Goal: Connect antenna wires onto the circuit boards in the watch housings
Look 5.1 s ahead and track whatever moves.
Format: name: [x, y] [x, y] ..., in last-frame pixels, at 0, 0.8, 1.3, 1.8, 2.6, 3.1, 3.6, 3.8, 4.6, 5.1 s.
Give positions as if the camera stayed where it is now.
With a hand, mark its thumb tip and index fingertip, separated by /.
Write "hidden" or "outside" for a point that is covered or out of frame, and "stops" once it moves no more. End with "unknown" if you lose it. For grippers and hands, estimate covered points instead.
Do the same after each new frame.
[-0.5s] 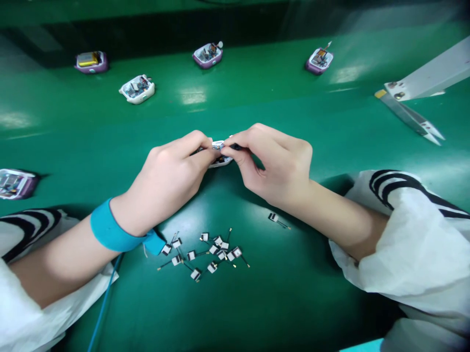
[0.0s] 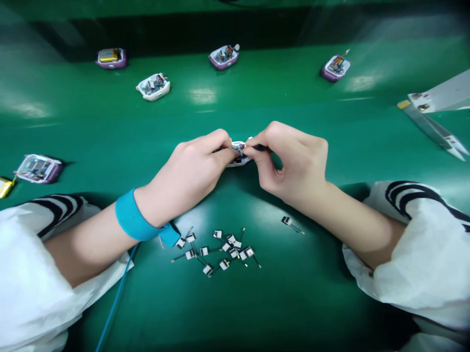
white watch housing: [238, 154] [238, 155] [230, 175] [236, 172] stops
white watch housing: [154, 87] [154, 87] [154, 87] [154, 87] [154, 87] [129, 98] [149, 106] [157, 110] [182, 97] [197, 119]
black pressing tool: [258, 148] [277, 135] hidden hidden hidden hidden hidden hidden hidden hidden
left hand: [231, 158]/[232, 159] [233, 160]/[237, 157] [204, 168]/[236, 122] [235, 183]/[243, 132] [235, 187]/[237, 142] [111, 83]/[103, 69] [133, 94]/[133, 85] [144, 99]/[145, 88] unknown
right hand: [249, 145]/[252, 156] [275, 124]/[272, 130] [257, 142]/[254, 153] [251, 169]/[247, 170] [245, 168]/[241, 173] [254, 197]/[255, 201] unknown

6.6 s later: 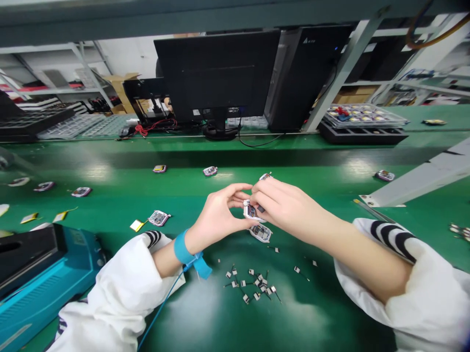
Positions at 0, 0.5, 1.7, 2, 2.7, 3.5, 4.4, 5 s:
white watch housing: [254, 211] [190, 177] [169, 184] stops
purple watch housing: [210, 171] [208, 170] [255, 212] [259, 219] [259, 221] [259, 224] [256, 227] [205, 186]
black pressing tool: hidden hidden hidden hidden [278, 224] [288, 216] hidden hidden
left hand: [259, 225]/[255, 190] [193, 171]/[190, 169] [270, 234]/[259, 203] [273, 242]/[264, 208] [274, 238]/[262, 211] [277, 245]/[262, 209] [280, 247]/[268, 221] [213, 186]/[205, 182]
right hand: [255, 204]/[255, 206] [211, 173]/[215, 166] [266, 215]/[258, 210] [269, 219]/[264, 214] [277, 215]/[262, 211] [267, 212]/[269, 214] [275, 220]/[277, 229] [273, 230]/[268, 223]

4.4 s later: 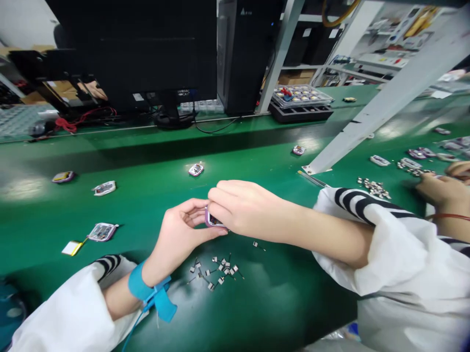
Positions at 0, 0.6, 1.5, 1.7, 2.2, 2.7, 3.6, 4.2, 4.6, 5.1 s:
purple watch housing: [215, 216] [152, 187] [94, 189] stops
purple watch housing: [196, 169] [196, 169] [196, 169] [196, 169] [196, 169] [172, 174] [189, 215] [185, 221] stops
small square antenna with wire: [256, 244] [256, 244] [256, 247] [252, 248] [241, 250] stops
small square antenna with wire: hidden [265, 236] [266, 237] [261, 241] [249, 250] stops
left hand: [226, 234]/[215, 211] [167, 183]/[158, 180] [220, 228]/[227, 214] [219, 226]/[223, 207] [171, 191]/[172, 181] [166, 190]/[164, 183] [212, 233]/[206, 205] [214, 232]/[205, 210] [213, 236]/[202, 210] [212, 237]/[200, 212]
right hand: [214, 210]/[222, 217] [229, 216]/[225, 210] [250, 244]/[254, 222] [228, 255]/[236, 247] [206, 186]/[197, 179] [178, 178]/[178, 168] [210, 211]/[211, 211] [220, 207]/[208, 209] [209, 205]/[208, 207] [207, 209]/[210, 212]

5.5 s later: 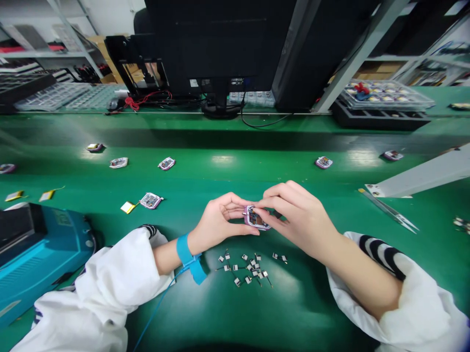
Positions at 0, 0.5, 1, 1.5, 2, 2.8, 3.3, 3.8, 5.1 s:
purple watch housing: [256, 218] [264, 220] [263, 218] [218, 164] [190, 165] stops
purple watch housing: [324, 162] [324, 162] [324, 162] [311, 159] [269, 183] [286, 200] [289, 208] [287, 204] [281, 211]
left hand: [258, 238]/[250, 208] [265, 241]/[256, 211] [265, 229]/[253, 207] [217, 156]/[217, 153] [269, 201]/[268, 169] [282, 225]/[281, 190] [287, 236]/[284, 197] [287, 229]/[277, 193] [284, 234]/[277, 203]
right hand: [259, 211]/[258, 209] [269, 211]/[267, 213] [265, 206]/[261, 209] [308, 160]/[316, 158] [268, 198]/[262, 178] [284, 203]/[287, 207] [289, 202]/[289, 206] [294, 197]/[283, 197] [287, 198]/[286, 206]

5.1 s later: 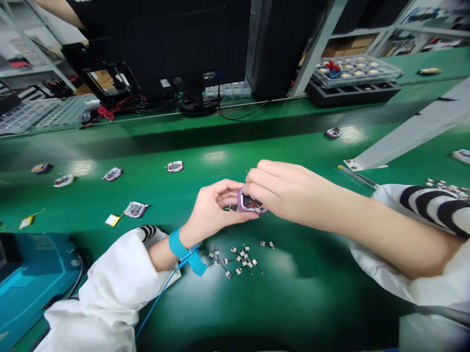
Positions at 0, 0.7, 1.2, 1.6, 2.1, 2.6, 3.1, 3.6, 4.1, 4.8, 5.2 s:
white watch housing: [232, 207] [232, 207] [232, 207] [232, 207] [238, 201] [245, 189] [251, 187] stops
purple watch housing: [251, 200] [206, 164] [199, 167] stops
small square antenna with wire: hidden hidden [217, 253] [221, 232] [211, 215] [223, 208] [234, 201] [245, 194] stops
small square antenna with wire: [263, 243] [268, 258] [274, 259] [279, 259] [285, 260] stops
small square antenna with wire: [272, 244] [277, 254] [284, 258] [289, 262] [297, 266] stops
left hand: [258, 222]/[249, 193] [214, 178]/[212, 164] [212, 261]/[219, 247] [222, 235]/[230, 229] [211, 218]/[213, 216] [246, 201]/[248, 202] [245, 200]/[247, 200] stops
right hand: [255, 188]/[258, 195] [269, 268]/[266, 256] [236, 277]/[226, 254] [263, 249]/[250, 226] [241, 219]/[238, 191] [247, 210]/[242, 185] [247, 206]/[245, 187] [247, 206]/[245, 188] [247, 206]/[245, 188] [247, 205]/[245, 188] [253, 193]/[251, 182]

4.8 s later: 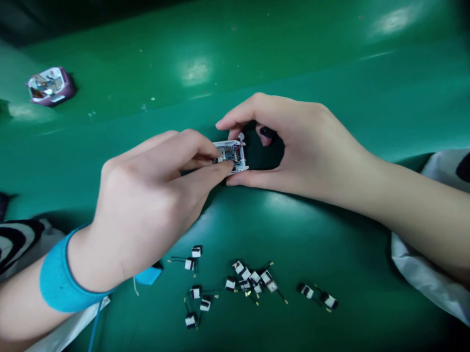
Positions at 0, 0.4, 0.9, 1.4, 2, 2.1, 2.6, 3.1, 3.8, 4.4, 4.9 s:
black pressing tool: [267, 132] [278, 117] [272, 143] [256, 163] [239, 164] [239, 158] [296, 114] [283, 124] [280, 132] [273, 140] [275, 138]
left hand: [226, 165]/[224, 170] [227, 166]/[221, 171] [224, 174]/[229, 175] [214, 170]/[220, 178] [218, 167]/[214, 178] [217, 167]/[216, 175] [214, 168]/[229, 172] [227, 168]/[236, 168] [222, 166]/[231, 166] stops
right hand: [227, 180]/[223, 135] [242, 152]/[236, 116] [266, 157]/[262, 144] [245, 164]/[243, 166] [240, 152]/[255, 176] [231, 151]/[253, 174] unknown

